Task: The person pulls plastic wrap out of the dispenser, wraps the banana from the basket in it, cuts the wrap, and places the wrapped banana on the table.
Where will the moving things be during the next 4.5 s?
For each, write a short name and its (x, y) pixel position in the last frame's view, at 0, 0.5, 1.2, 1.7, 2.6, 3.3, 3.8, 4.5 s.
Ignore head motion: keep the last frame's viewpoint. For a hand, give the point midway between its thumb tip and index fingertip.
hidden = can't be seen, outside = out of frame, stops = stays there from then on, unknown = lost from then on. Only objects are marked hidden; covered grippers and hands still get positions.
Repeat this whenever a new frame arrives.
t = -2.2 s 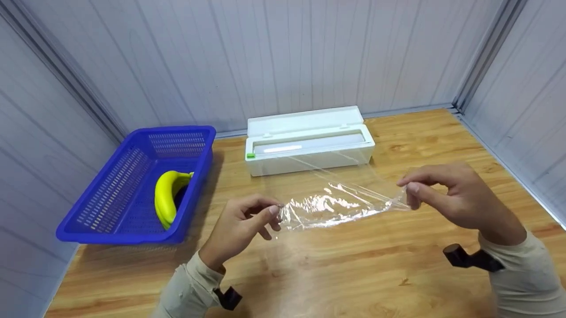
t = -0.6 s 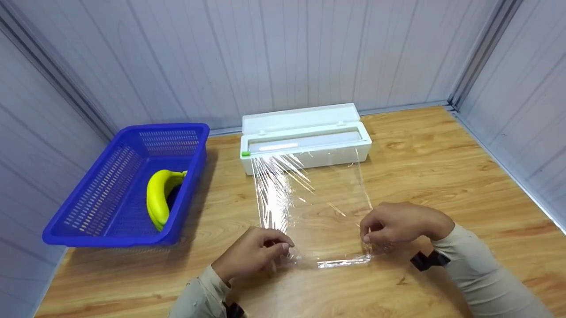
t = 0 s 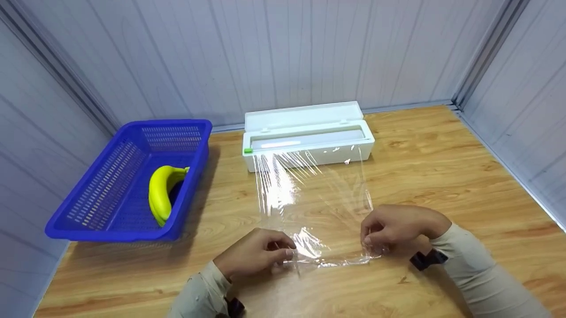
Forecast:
left hand: (292, 251) (285, 266) (283, 270) (285, 254) (277, 219) (262, 180) (249, 165) (255, 163)
right hand: (363, 244) (375, 246) (375, 256) (375, 258) (351, 223) (352, 179) (356, 158) (359, 142)

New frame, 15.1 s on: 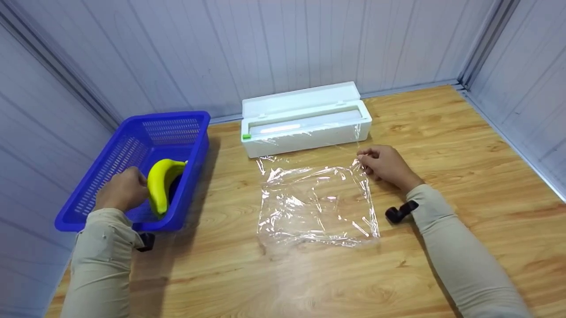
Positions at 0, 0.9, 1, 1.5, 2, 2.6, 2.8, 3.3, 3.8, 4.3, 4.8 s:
left hand: (143, 188) (144, 194) (145, 195) (149, 201) (151, 186) (163, 185) (168, 190) (164, 190) (154, 184) (145, 180) (142, 180)

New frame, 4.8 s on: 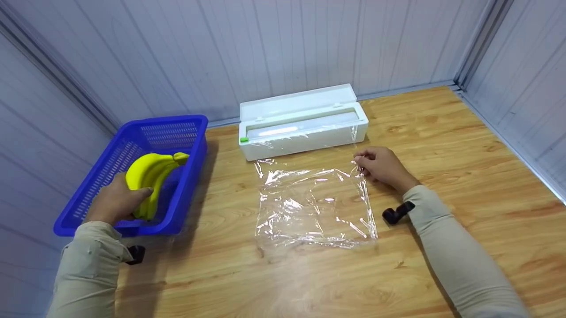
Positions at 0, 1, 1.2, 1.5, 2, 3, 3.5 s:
yellow banana bunch: (149, 178) (139, 170) (135, 169) (129, 168) (126, 165) (130, 163) (140, 159)
left hand: (141, 184) (132, 185) (130, 185) (124, 181) (122, 178) (125, 178) (138, 172)

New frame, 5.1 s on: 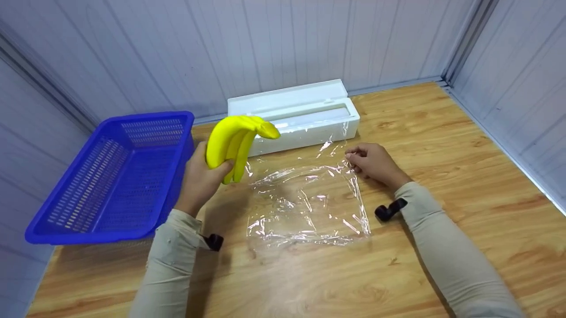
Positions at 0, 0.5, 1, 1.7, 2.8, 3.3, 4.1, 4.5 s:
yellow banana bunch: (233, 141) (258, 148) (278, 152) (291, 153) (298, 158) (304, 161) stops
left hand: (222, 153) (249, 155) (262, 160) (272, 166) (278, 167) (284, 168) stops

